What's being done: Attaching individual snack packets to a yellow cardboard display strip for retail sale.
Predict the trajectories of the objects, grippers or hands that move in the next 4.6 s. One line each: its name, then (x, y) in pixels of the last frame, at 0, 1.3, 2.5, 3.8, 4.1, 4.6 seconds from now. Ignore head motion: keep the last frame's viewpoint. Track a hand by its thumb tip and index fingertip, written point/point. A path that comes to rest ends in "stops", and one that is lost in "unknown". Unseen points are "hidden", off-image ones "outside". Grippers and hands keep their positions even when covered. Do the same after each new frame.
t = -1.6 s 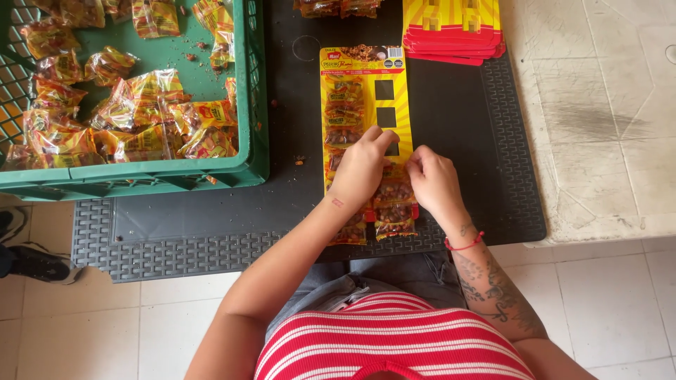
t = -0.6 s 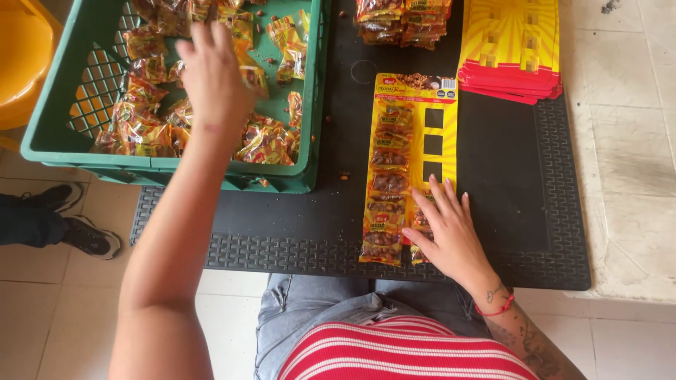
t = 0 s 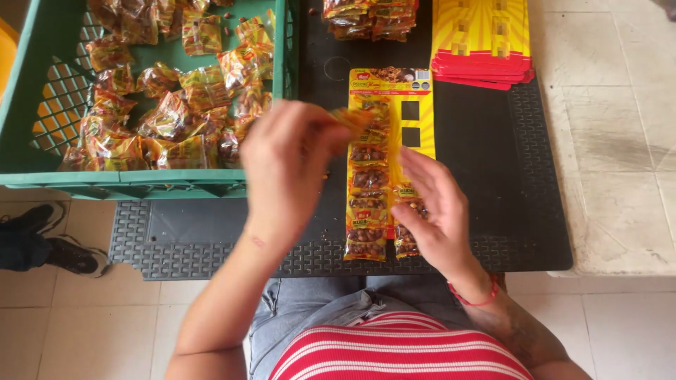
peanut snack packet: (350, 121) (414, 170) hidden (410, 174) stops
peanut snack packet: hidden hidden (398, 174) (414, 147) (403, 150) (407, 140)
left hand: (348, 129)/(332, 127) (396, 146)/(396, 141) (382, 164)/(376, 189) (398, 124)/(393, 125) (393, 123)/(392, 117) (258, 94)/(254, 74)
right hand: (392, 205)/(408, 156) (427, 147)/(428, 137) (410, 168)/(391, 147) (417, 125)/(423, 117) (394, 146)/(397, 126) (362, 220)/(380, 154)

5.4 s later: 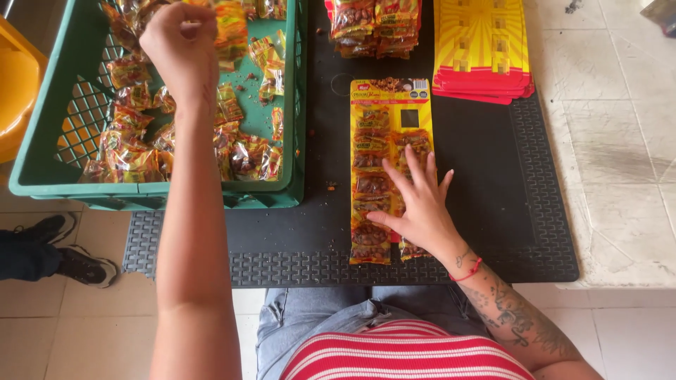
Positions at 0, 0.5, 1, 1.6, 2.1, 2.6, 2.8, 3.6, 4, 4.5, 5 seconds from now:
peanut snack packet: (413, 148) (413, 148) (413, 148) (413, 148) (413, 148) (413, 148) (413, 148) (413, 148) (413, 148) (413, 148) (424, 168)
peanut snack packet: (226, 26) (437, 220) (546, 354) hidden hidden hidden hidden hidden hidden hidden hidden
peanut snack packet: hidden (221, 106) (221, 106) (226, 114) (230, 77) (406, 166) (415, 160) (420, 189) (413, 134) (403, 130) (414, 136)
left hand: (208, 30)/(221, 18) (422, 188)/(403, 159) (313, 176)/(314, 162) (240, 149)/(231, 134) (204, 48)/(198, 68) (372, 153)/(372, 180) (386, 162)/(383, 177) (416, 180)/(417, 184) (404, 118)/(412, 107) (387, 104)/(374, 80) (361, 91)/(359, 81)
right hand: (369, 217)/(384, 161) (439, 192)/(437, 210) (572, 346)/(575, 348) (507, 321)/(518, 346) (449, 225)/(443, 214) (427, 155)/(422, 162) (441, 149)/(438, 153) (447, 165)/(434, 158) (425, 122)/(424, 118) (408, 123)/(409, 123) (419, 194)/(438, 153)

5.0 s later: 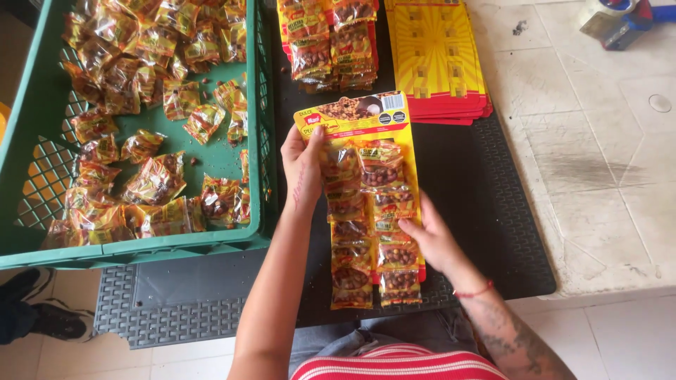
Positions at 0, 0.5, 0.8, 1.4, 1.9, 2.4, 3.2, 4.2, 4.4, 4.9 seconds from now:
yellow cardboard display strip: (364, 190) (368, 33) outside (323, 33) stops
yellow cardboard display strip: hidden hidden hidden (435, 60) (418, 197) (421, 197) (426, 216) (330, 226) (352, 197) (374, 210)
stack of yellow display cards: (438, 57) (438, 57) (438, 57) (434, 60) (421, 199) (423, 203) (423, 203) (418, 175) (438, 139) (441, 86)
peanut snack packet: (397, 253) (417, 86) hidden hidden hidden hidden hidden hidden hidden hidden
peanut snack packet: (394, 224) (409, 44) hidden hidden hidden hidden hidden hidden hidden hidden
peanut snack packet: (392, 199) outside hidden hidden hidden hidden hidden hidden hidden hidden
peanut snack packet: (381, 166) outside hidden hidden hidden hidden hidden hidden hidden hidden
left hand: (327, 127)/(324, 117) (322, 211)/(328, 202) (349, 231)/(353, 232) (349, 238)/(352, 239) (403, 297)/(402, 235) (406, 299)/(412, 246) (396, 214)/(408, 203) (276, 229)/(216, 213) (305, 198)/(226, 173) (358, 186)/(338, 144)
right hand: (395, 219)/(409, 177) (420, 19)/outside outside (402, 72)/(416, 49) (400, 191)/(412, 167) (418, 125)/(421, 101) (442, 173)/(421, 172) (388, 254)/(405, 189) (421, 212)/(415, 168) (370, 223)/(368, 177)

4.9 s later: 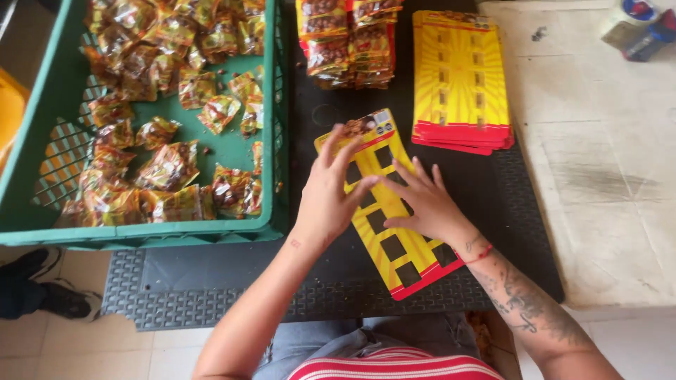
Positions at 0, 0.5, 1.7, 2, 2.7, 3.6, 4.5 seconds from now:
yellow cardboard display strip: (389, 204) (396, 194) (377, 182) stops
peanut snack packet: hidden hidden (191, 77) (137, 51) (369, 207) (369, 268) (365, 279)
left hand: (376, 178)/(358, 135) (203, 71)/(170, 39) (178, 69)/(187, 70) (157, 65)/(125, 36) (381, 244)/(346, 190) (353, 248)/(350, 242) (226, 117)/(228, 121)
right hand: (383, 218)/(383, 171) (392, 203)/(395, 162) (370, 206)/(394, 151) (377, 197)/(398, 156) (391, 183)/(390, 179) (378, 243)/(383, 234) (377, 247)/(378, 234)

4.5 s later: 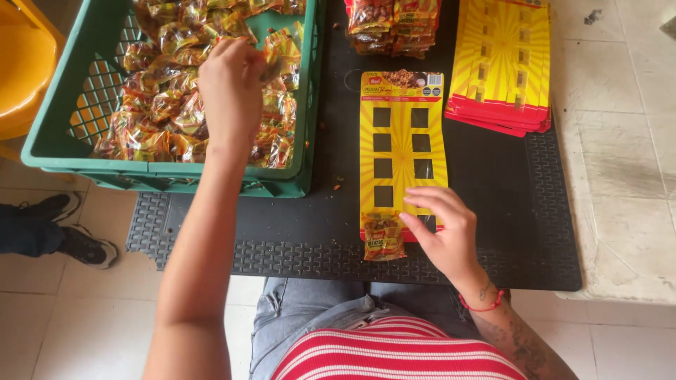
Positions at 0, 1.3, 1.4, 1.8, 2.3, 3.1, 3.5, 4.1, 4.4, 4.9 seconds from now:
peanut snack packet: (259, 65) (382, 209) stops
peanut snack packet: hidden hidden hidden hidden (249, 46) (391, 165) (395, 188) (384, 173) (379, 168) (379, 168)
left hand: (260, 67)/(262, 71) (371, 190)/(368, 179) (369, 186)/(365, 175) (318, 135)/(319, 126) (244, 72)/(260, 55) (398, 182)/(387, 151) (385, 170)/(386, 174) (366, 157)/(362, 156) (353, 132)/(347, 134) (281, 95)/(270, 75)
right hand: (400, 212)/(403, 199) (393, 190)/(394, 189) (395, 185)/(394, 183) (365, 216)/(364, 200) (377, 218)/(378, 196) (406, 173)/(409, 159) (402, 214)/(412, 184) (389, 153)/(390, 141) (365, 188)/(366, 173) (363, 199)/(362, 175)

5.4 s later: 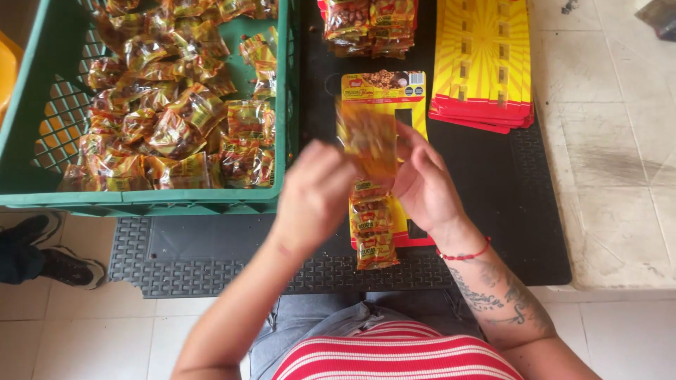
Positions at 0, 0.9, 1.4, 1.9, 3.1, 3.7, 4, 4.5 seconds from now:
peanut snack packet: (368, 139) (439, 229) (514, 339) hidden hidden hidden hidden hidden
peanut snack packet: (260, 55) (260, 55) (260, 55) (262, 51) (376, 204) (367, 151) (357, 162) (357, 162)
left hand: (346, 167)/(354, 172) (401, 224)/(393, 201) (226, 61)/(227, 58) (264, 74)/(262, 60) (376, 183)/(374, 175) (354, 130)/(356, 120) (309, 97)/(326, 91) (200, 45)/(200, 51)
right hand: (408, 153)/(385, 126) (444, 206)/(451, 211) (510, 330)/(515, 335) (495, 353)/(497, 355) (389, 176)/(383, 166) (375, 127)/(373, 120) (348, 163)/(345, 145) (348, 165)/(342, 135)

